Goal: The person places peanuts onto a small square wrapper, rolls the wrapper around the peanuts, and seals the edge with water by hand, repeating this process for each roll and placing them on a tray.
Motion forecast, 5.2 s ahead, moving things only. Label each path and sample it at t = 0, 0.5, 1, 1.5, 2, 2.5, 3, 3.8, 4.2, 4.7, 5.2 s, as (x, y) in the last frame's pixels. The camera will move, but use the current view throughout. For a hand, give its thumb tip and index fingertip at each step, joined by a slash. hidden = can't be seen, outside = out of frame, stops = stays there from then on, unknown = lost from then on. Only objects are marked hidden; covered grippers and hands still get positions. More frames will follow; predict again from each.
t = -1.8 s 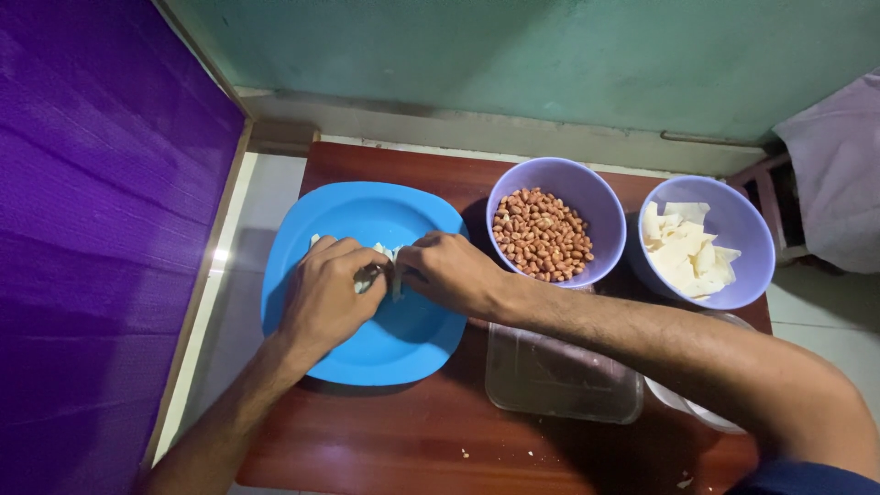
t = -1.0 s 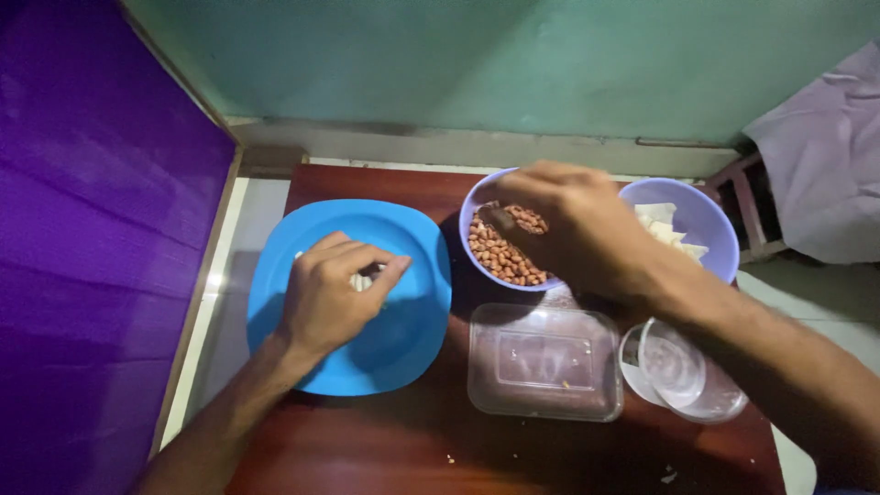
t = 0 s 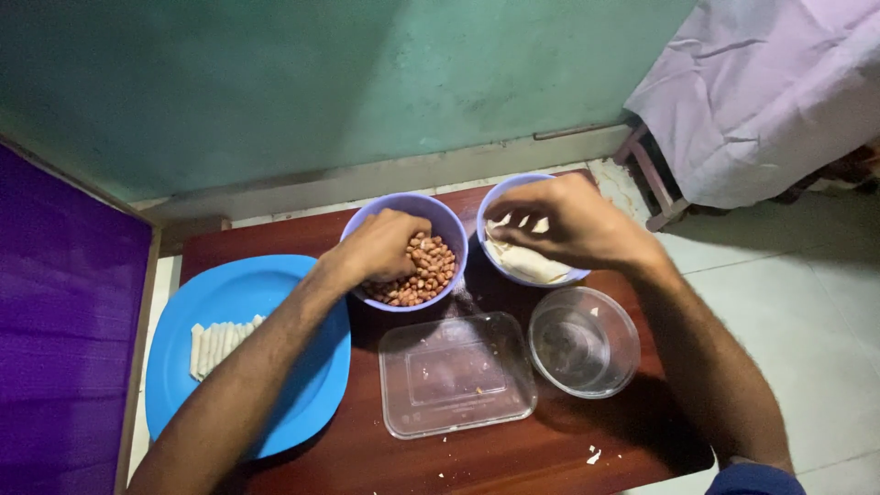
bunch of red-skinned peanuts: (421, 268) (389, 269) (398, 264) (404, 251) (411, 257) (417, 250) (411, 265) (412, 255) (406, 234) (405, 234) (406, 249)
left hand: (408, 263)/(432, 240) (376, 265)/(384, 249) (379, 270)/(387, 243) (379, 269)/(378, 248) (388, 276)/(385, 256) (410, 261)/(419, 228) (395, 296)/(398, 246) (392, 265)/(389, 229) (392, 245)/(394, 224) (392, 251)/(392, 231) (388, 261)/(394, 235)
right hand: (497, 237)/(487, 225) (410, 298)/(387, 256) (412, 256)/(401, 244) (398, 229)/(388, 227) (408, 223)/(396, 226) (431, 248)/(410, 229) (415, 282)/(398, 248) (418, 265)/(408, 241) (413, 245)/(408, 233) (406, 240)/(398, 232) (409, 247)/(404, 241)

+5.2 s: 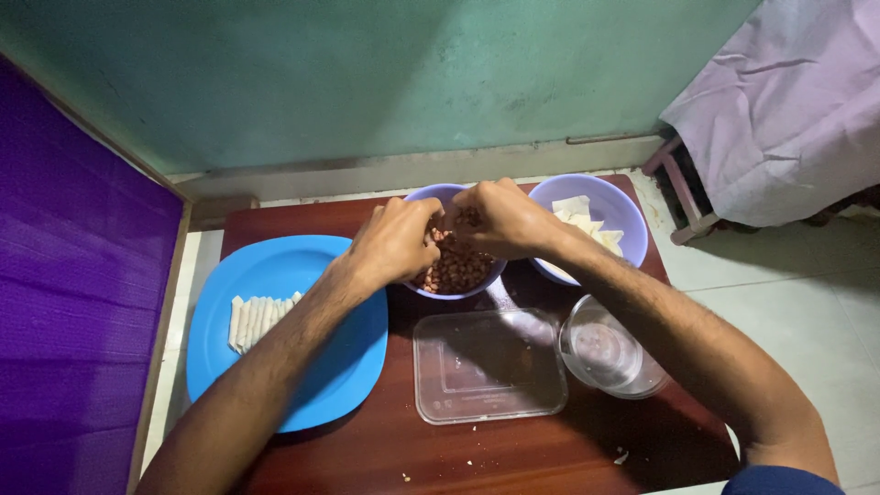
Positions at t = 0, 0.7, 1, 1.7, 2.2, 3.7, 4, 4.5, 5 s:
bunch of red-skinned peanuts: (450, 238) (452, 254) (449, 256) (441, 226) (441, 246) (448, 235) (451, 237) (445, 258) (450, 257)
left hand: (432, 248)/(439, 224) (443, 290)/(445, 216) (439, 282)/(438, 220) (428, 251)/(435, 205) (430, 244)/(441, 214) (425, 244)/(430, 218) (428, 250)/(433, 223) (423, 232)/(428, 231) (422, 239)/(433, 241)
right hand: (456, 236)/(450, 230) (449, 278)/(450, 244) (450, 278)/(443, 244) (457, 238)/(440, 217) (456, 236)/(444, 233) (461, 254)/(447, 228) (457, 240)/(447, 221) (469, 222)/(460, 232) (459, 218)/(451, 217)

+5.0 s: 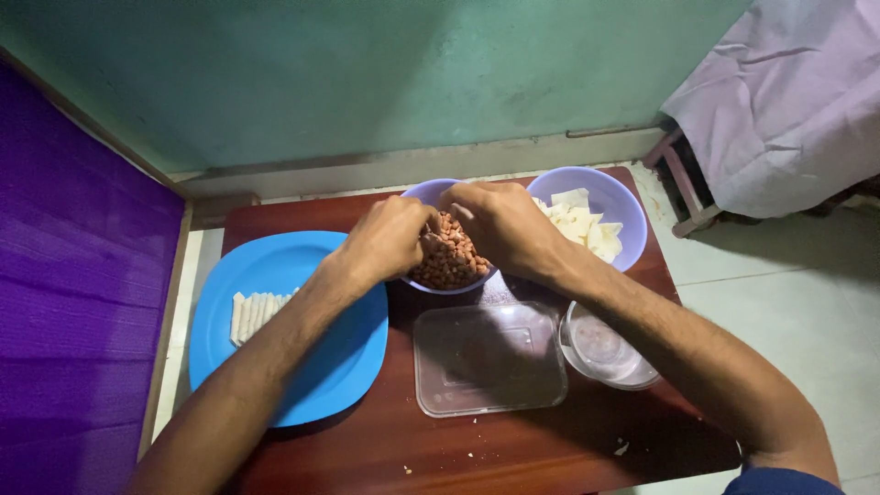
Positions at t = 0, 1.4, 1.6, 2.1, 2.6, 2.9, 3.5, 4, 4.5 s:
small square white wrapper: hidden hidden hidden hidden hidden hidden (566, 232) (582, 225) (577, 207)
bunch of red-skinned peanuts: (447, 250) (450, 249) (451, 248) (454, 249) (469, 246) (468, 257) (458, 254) stops
left hand: (419, 233)/(430, 235) (419, 228)/(415, 228) (421, 231)/(417, 232) (422, 242)/(422, 238) (474, 270)/(470, 218) (476, 269)/(466, 230) (510, 216)/(513, 201) (561, 230)/(568, 197) (570, 212)/(566, 202)
right hand: (456, 211)/(447, 210) (454, 212)/(440, 208) (452, 205)/(447, 207) (457, 205)/(451, 196) (495, 197)/(481, 198) (574, 198)/(564, 190) (567, 253)/(558, 229) (587, 212)/(577, 201) (590, 197)/(585, 184)

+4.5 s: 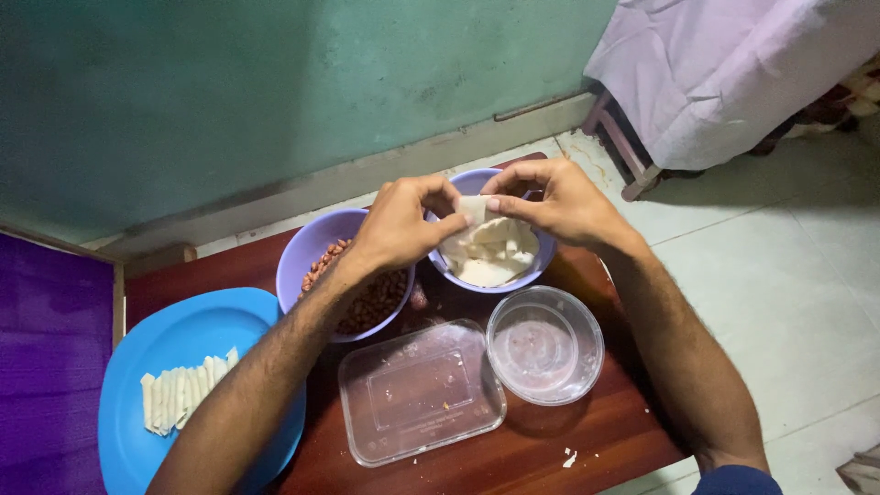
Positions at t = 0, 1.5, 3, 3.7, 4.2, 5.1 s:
small square white wrapper: (474, 217) (477, 209) (414, 296) (377, 405) (392, 402) (385, 401)
left hand: (469, 224)/(463, 213) (480, 224)/(476, 194) (407, 287)/(410, 237) (372, 435)/(364, 422) (392, 427)/(391, 419) (377, 424)/(381, 424)
right hand: (483, 205)/(478, 191) (487, 206)/(470, 160) (431, 299)/(423, 265) (404, 432)/(384, 398) (422, 427)/(401, 422) (405, 428)/(398, 416)

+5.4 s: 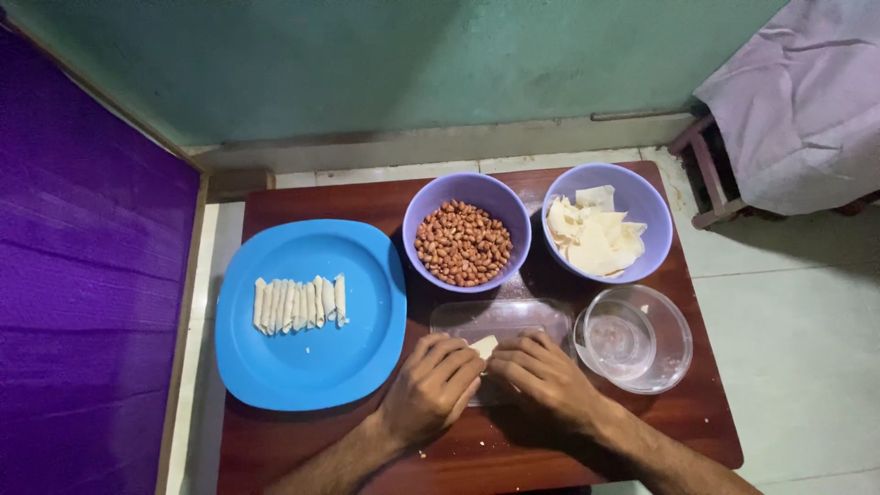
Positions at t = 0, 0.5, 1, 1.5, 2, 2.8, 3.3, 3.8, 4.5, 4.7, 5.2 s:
small square white wrapper: (483, 351) (489, 372) (485, 365) (488, 360) (500, 319) (483, 339) (478, 343) (494, 359) (491, 352) stops
left hand: (479, 373)/(483, 362) (482, 371)/(480, 371) (482, 369)/(479, 362) (495, 381)/(484, 360) (494, 329)/(492, 323) (492, 357)/(485, 313) (486, 353)/(475, 343) (491, 362)/(487, 362) (499, 390)/(491, 361) (503, 414)/(492, 361) (487, 446)/(491, 366)
right hand: (499, 373)/(492, 364) (503, 371)/(502, 378) (490, 373)/(491, 366) (500, 363)/(498, 348) (513, 323)/(507, 312) (492, 366)/(485, 341) (488, 364)/(478, 341) (504, 351)/(499, 342) (525, 382)/(505, 361) (523, 390)/(501, 367) (497, 428)/(492, 368)

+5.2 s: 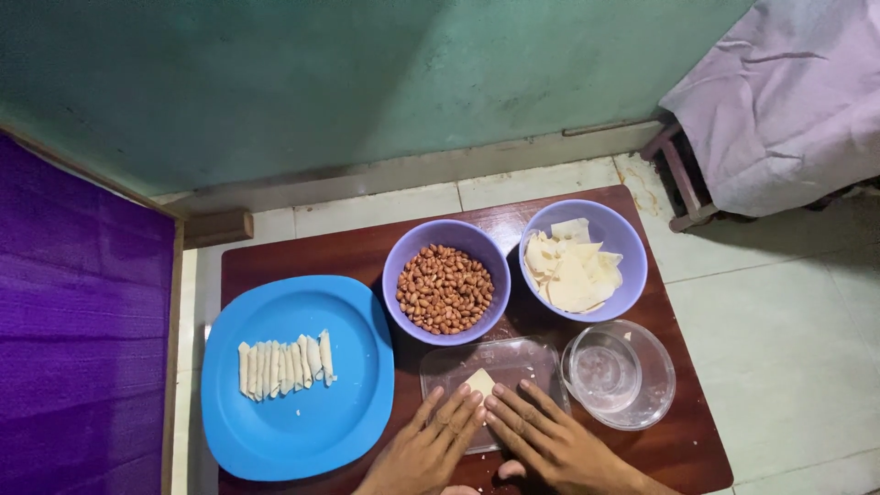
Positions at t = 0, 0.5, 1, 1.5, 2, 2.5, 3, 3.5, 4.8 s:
left hand: (486, 491)/(484, 409) (492, 478)/(483, 417) (494, 471)/(485, 417) (492, 463)/(479, 419) (486, 463)/(477, 416) (487, 466)/(477, 418) (488, 460)/(475, 413) (488, 467)/(476, 414) (490, 468)/(479, 419)
right hand: (494, 474)/(484, 416) (487, 451)/(485, 408) (498, 434)/(487, 400) (509, 411)/(497, 395) (488, 452)/(477, 399) (488, 450)/(477, 392) (488, 444)/(476, 394) (485, 446)/(485, 409) (501, 433)/(487, 407)

